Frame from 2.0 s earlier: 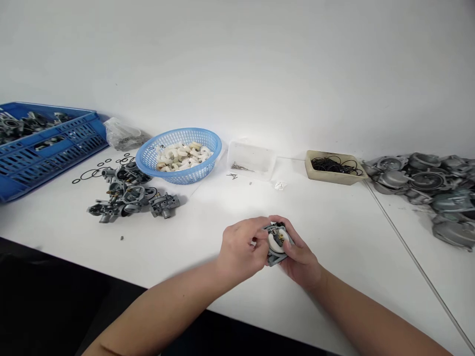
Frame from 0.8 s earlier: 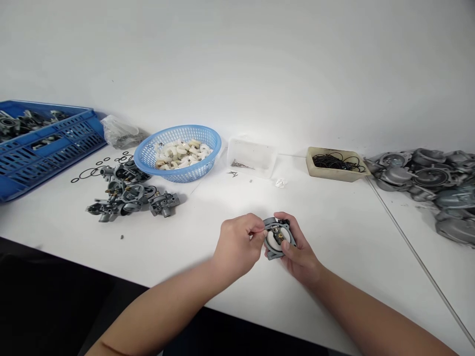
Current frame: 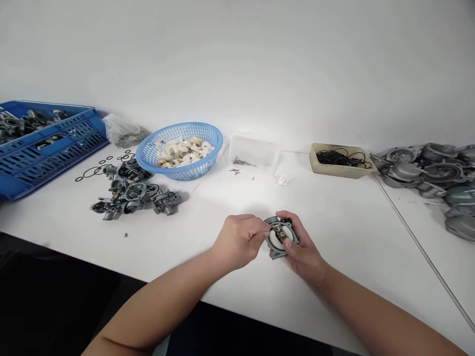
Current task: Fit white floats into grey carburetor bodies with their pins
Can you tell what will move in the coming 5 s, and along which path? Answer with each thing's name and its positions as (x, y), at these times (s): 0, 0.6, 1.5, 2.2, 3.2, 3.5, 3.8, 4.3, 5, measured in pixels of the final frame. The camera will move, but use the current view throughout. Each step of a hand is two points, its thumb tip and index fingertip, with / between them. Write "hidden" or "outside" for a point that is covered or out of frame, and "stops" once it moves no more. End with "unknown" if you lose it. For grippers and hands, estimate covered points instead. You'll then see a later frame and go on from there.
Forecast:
left hand: (265, 229)/(268, 237) (262, 232)/(266, 232) (264, 233)/(263, 232) (264, 228)/(261, 231) (268, 234)/(268, 236) (270, 236)/(271, 239) (266, 235)/(273, 240) (261, 230)/(272, 238) (258, 234)/(262, 239)

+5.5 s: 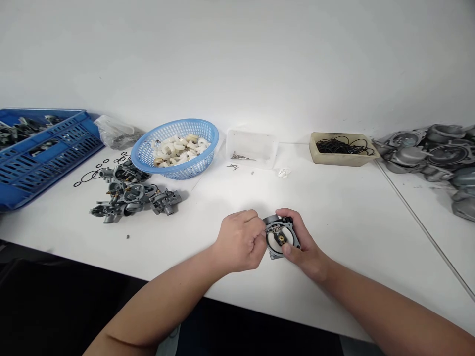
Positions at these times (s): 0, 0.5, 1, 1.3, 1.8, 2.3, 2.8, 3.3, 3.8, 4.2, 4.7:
left hand: (259, 234)/(262, 241) (259, 232)/(260, 241) (266, 232)/(258, 240) (270, 232)/(260, 242) (269, 226)/(263, 235) (265, 228)/(260, 236) (258, 235)/(262, 242) (261, 234)/(260, 241) (264, 231)/(261, 237) (266, 232)/(262, 237) (267, 225)/(265, 229)
right hand: (283, 244)/(278, 215) (283, 247)/(279, 216) (281, 252)/(280, 216) (279, 254)/(278, 218) (279, 245)/(282, 214) (282, 247)/(284, 215) (281, 253)/(281, 218) (281, 250)/(280, 218) (276, 248)/(279, 217) (277, 247)/(278, 218) (276, 242)/(282, 215)

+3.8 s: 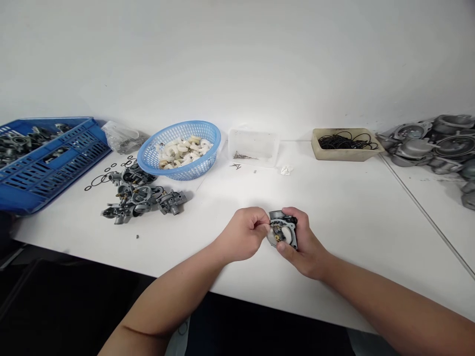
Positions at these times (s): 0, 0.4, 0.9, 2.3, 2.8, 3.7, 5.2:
grey carburetor body with white float: (283, 229) (282, 231) (285, 229) (280, 232) (284, 227) (286, 233) (287, 246)
left hand: (268, 228)/(266, 233) (270, 228)/(266, 233) (271, 221)/(269, 225) (265, 231)/(261, 225) (270, 220)/(265, 221) (271, 228)/(268, 227) (276, 243)/(284, 230)
right hand: (281, 243)/(283, 214) (281, 243)/(282, 214) (281, 238)/(286, 211) (278, 243)/(279, 216) (277, 236)/(286, 210) (289, 232)/(278, 214) (294, 238)/(274, 229)

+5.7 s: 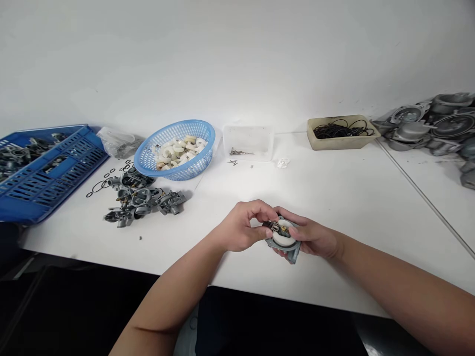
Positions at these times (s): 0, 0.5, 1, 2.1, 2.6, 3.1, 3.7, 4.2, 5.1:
grey carburetor body with white float: (284, 237) (284, 238) (283, 238) (301, 227) (374, 210) (467, 181) (442, 179) (433, 183) hidden
left hand: (275, 234)/(275, 221) (274, 235)/(275, 218) (274, 233)/(275, 214) (264, 200)/(261, 198) (267, 200)/(262, 197) (268, 198)/(262, 197) (267, 198)/(261, 197) (265, 204)/(263, 201) (166, 143)/(168, 150)
right hand: (288, 229)/(266, 220) (288, 229)/(267, 220) (288, 227)/(267, 219) (296, 210)/(276, 203) (368, 196)/(347, 189) (441, 172)/outside (415, 178)/(463, 161) (414, 178)/(447, 166) (260, 254)/(244, 238)

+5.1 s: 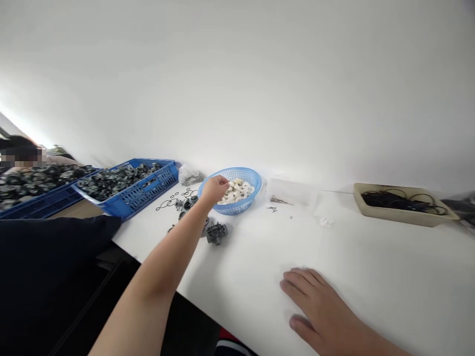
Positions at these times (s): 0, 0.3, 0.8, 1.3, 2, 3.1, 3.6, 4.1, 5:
grey carburetor body: (217, 233) (217, 233) (222, 230) (258, 251) (315, 279) (313, 274) (313, 278) stops
left hand: (232, 183)/(230, 188) (201, 195)/(199, 198) (222, 244)/(228, 220) (265, 268)/(254, 231) (310, 301)/(291, 244) (305, 300)/(297, 257) (235, 189)/(232, 188) unknown
right hand: (302, 319)/(284, 291) (304, 315)/(289, 287) (305, 316)/(291, 289) (313, 301)/(305, 256) (325, 304)/(309, 257) (309, 285)/(303, 262) (307, 287)/(302, 260) (310, 291)/(302, 262) (310, 290)/(303, 263)

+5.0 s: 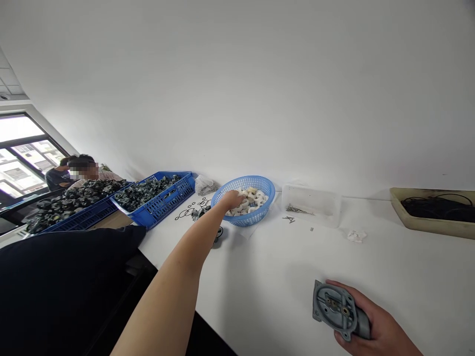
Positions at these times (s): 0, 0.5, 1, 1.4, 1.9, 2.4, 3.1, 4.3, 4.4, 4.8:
grey carburetor body: (339, 310) (337, 304) (351, 311) (349, 310) (347, 313) (347, 312) (346, 315) (337, 297) (338, 298) (342, 297)
white plastic float: hidden (302, 250) (340, 292) (339, 300) (338, 312) (340, 311) (335, 308) (331, 298) (331, 300) (339, 299)
left hand: (245, 196)/(242, 194) (296, 244)/(301, 248) (335, 307)/(343, 305) (352, 324)/(341, 310) (329, 323)/(346, 310) (339, 327)/(350, 312) (334, 326)/(329, 274) (342, 309)/(334, 285) (344, 307)/(336, 285) (340, 312)/(343, 282)
right hand: (335, 324)/(325, 287) (339, 331)/(326, 290) (338, 330)/(330, 293) (335, 330)/(327, 291) (337, 336)/(329, 294) (338, 335)/(328, 290) (345, 345)/(329, 298) (344, 306)/(341, 277) (343, 303)/(338, 274) (348, 289)/(339, 273)

